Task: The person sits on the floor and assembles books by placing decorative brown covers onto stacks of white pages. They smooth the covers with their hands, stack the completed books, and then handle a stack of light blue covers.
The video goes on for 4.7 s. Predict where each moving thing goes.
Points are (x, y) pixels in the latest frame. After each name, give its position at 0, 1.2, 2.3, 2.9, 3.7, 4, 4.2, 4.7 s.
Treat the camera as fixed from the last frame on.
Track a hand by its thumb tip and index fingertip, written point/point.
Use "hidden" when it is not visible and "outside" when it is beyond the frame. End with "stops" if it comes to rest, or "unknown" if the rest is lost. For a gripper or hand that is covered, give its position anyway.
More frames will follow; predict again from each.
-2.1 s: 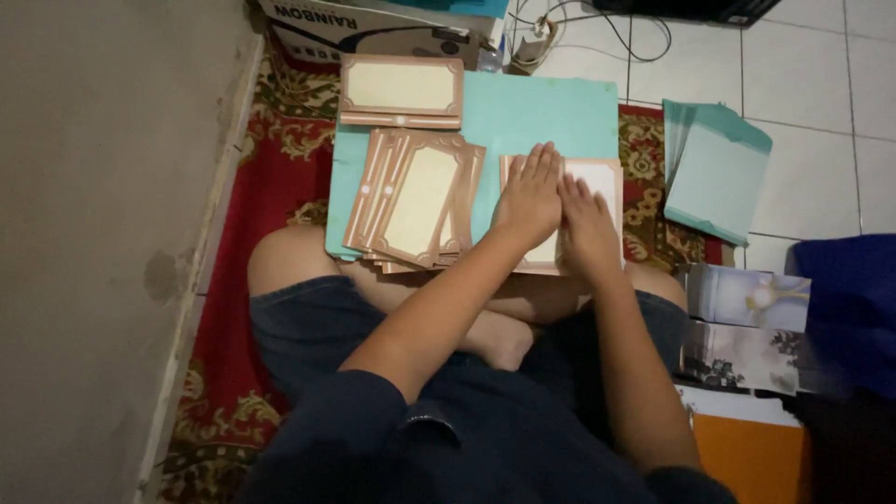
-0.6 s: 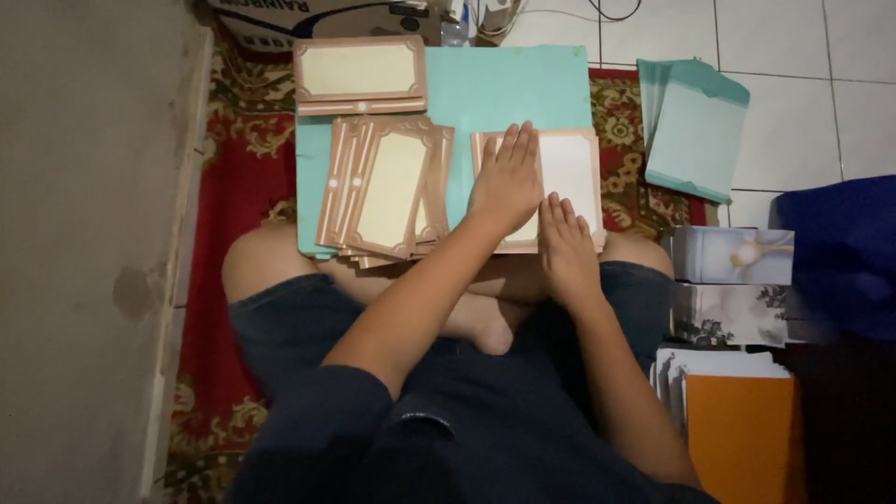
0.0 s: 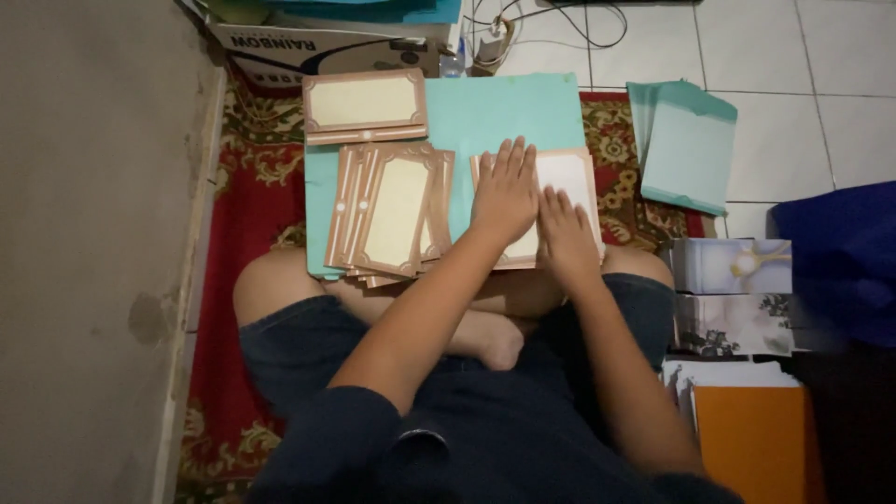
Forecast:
brown-bordered cream folding card: (512, 210) (508, 240) (388, 209) stops
brown-bordered cream folding card: hidden (543, 191) (530, 201) (525, 197) (499, 202) (499, 211) stops
left hand: (531, 184)/(532, 149) (510, 297)/(541, 260) (542, 210)/(540, 201) (538, 214)/(533, 205) (516, 197)/(511, 167) (519, 195)/(512, 162) (512, 193)/(507, 160) (512, 193)/(507, 158)
right hand: (544, 240)/(537, 195) (552, 224)/(549, 195) (572, 237)/(575, 215) (565, 239)/(587, 205) (524, 228)/(523, 189) (537, 223)/(516, 186) (523, 205)/(515, 172) (517, 183)/(508, 148)

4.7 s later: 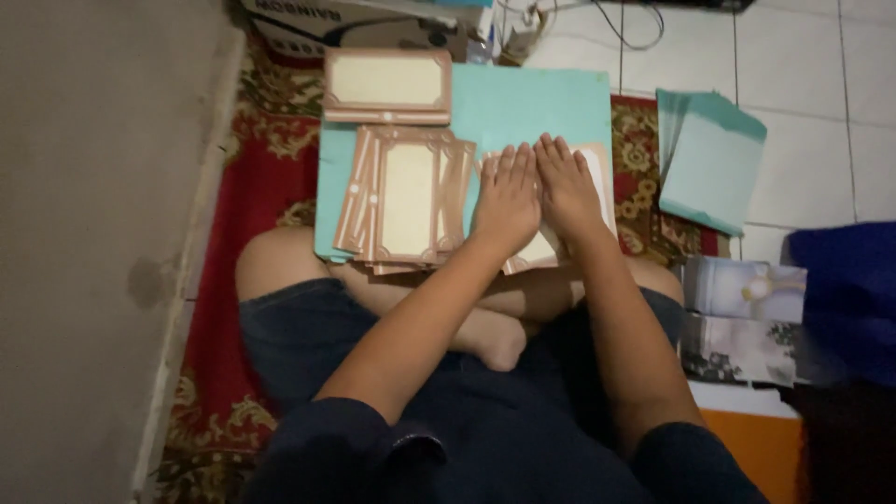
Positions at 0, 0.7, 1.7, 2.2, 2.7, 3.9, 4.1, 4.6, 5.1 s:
right hand: (541, 182)/(535, 145) (552, 206)/(544, 170) (562, 241)/(551, 196) (560, 240)/(546, 198) (544, 199)/(539, 155) (540, 193)/(530, 152) (543, 202)/(541, 163) (539, 196)/(539, 154) (554, 247)/(550, 200)

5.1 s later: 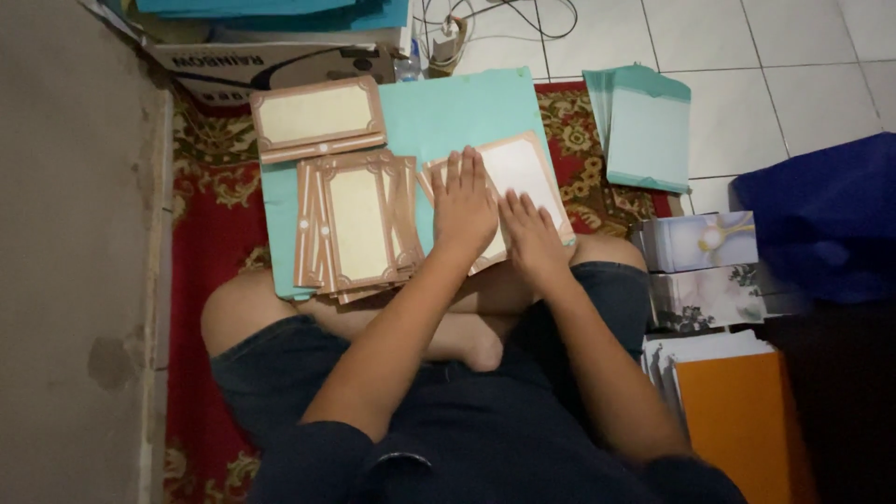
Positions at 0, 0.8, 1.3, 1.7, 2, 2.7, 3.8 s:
brown-bordered cream folding card: (468, 211) (463, 210) (466, 214) (467, 210) (465, 225) (370, 219) (370, 219)
left hand: (489, 193)/(477, 156) (494, 210)/(485, 175) (488, 206)/(470, 168) (516, 275)/(514, 233) (500, 271)/(513, 252) (503, 257)/(515, 216) (512, 211)/(513, 206)
right hand: (512, 244)/(498, 200) (496, 211)/(484, 169) (512, 232)/(485, 200) (519, 185)/(502, 158) (520, 185)/(500, 155) (507, 184)/(498, 166) (518, 239)/(509, 210)

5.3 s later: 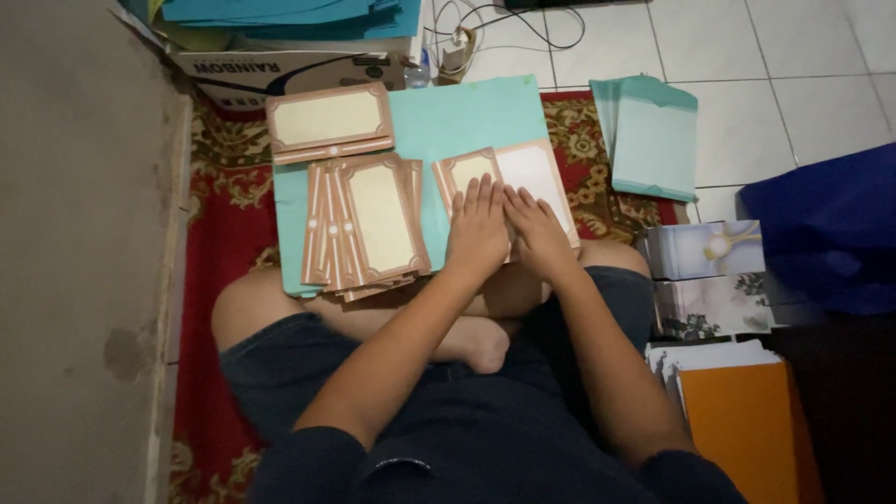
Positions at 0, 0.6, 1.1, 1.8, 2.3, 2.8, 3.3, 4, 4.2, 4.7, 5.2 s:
left hand: (501, 221)/(500, 184) (487, 195)/(491, 161) (498, 185)/(497, 153) (489, 203)/(490, 167) (495, 189)/(489, 152) (497, 202)/(491, 166) (497, 202)/(491, 167) (500, 186)/(494, 154) (497, 185)/(494, 152) (500, 190)/(495, 160) (499, 206)/(494, 171)
right hand: (520, 233)/(498, 196) (506, 208)/(490, 172) (519, 238)/(505, 195) (510, 211)/(490, 169) (513, 227)/(501, 190) (515, 233)/(504, 194) (503, 206)/(496, 172) (512, 219)/(502, 183) (519, 243)/(510, 205) (510, 223)/(501, 184) (505, 201)/(496, 165)

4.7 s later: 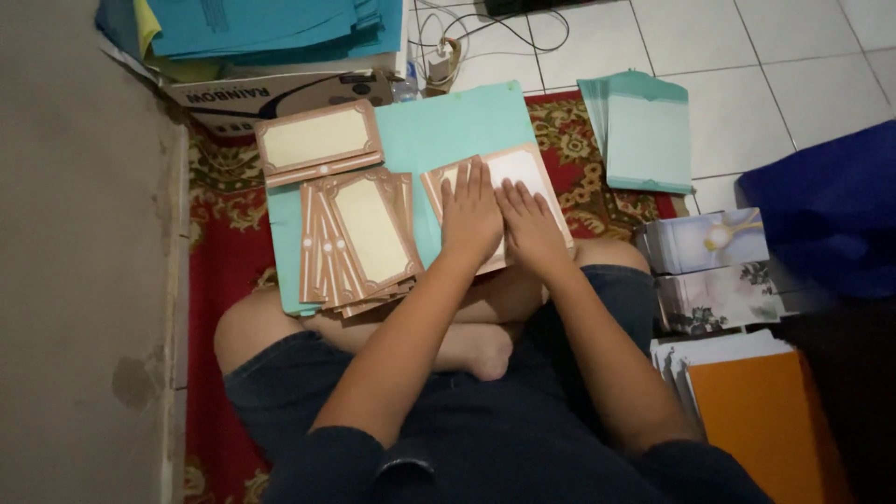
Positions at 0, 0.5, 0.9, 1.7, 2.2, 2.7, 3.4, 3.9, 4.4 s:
left hand: (492, 196)/(485, 167) (492, 213)/(485, 178) (495, 210)/(484, 174) (493, 212)/(481, 177) (497, 204)/(481, 168) (492, 221)/(484, 184) (486, 225)/(477, 183) (490, 228)/(483, 192) (509, 251)/(506, 208)
right hand: (506, 228)/(494, 190) (498, 207)/(487, 172) (514, 245)/(502, 209) (499, 212)/(485, 175) (517, 244)/(502, 206) (500, 203)/(483, 173) (496, 212)/(474, 181) (489, 194)/(470, 167) (514, 227)/(504, 191)

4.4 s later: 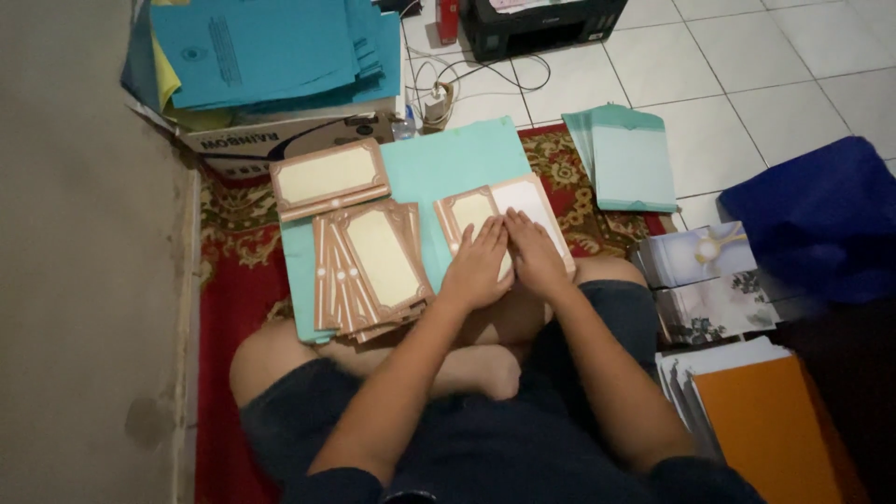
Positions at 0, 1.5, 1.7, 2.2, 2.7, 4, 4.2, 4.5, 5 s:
brown-bordered cream folding card: (477, 241) (380, 262) stops
brown-bordered cream folding card: hidden (503, 237) (503, 233) (487, 229) (492, 230) (479, 240) (482, 239) (487, 240) (495, 241)
stack of unfolded white, brown-edged sheets: (505, 234) (505, 234) (503, 237) (487, 239) (501, 232) (507, 240) stops
left hand: (513, 270)/(507, 230) (530, 286)/(513, 236) (530, 272)/(511, 236) (507, 240)/(512, 242) (502, 243)/(507, 238) (493, 247)/(464, 213) (479, 250)/(448, 211) (472, 248)/(454, 210) (477, 242)/(488, 217)
right hand: (515, 249)/(503, 215) (543, 250)/(562, 232) (554, 240)/(560, 218) (507, 265)/(511, 245) (551, 248)/(552, 220) (497, 260)/(504, 220) (493, 271)/(506, 221) (483, 286)/(500, 224) (506, 266)/(503, 223)

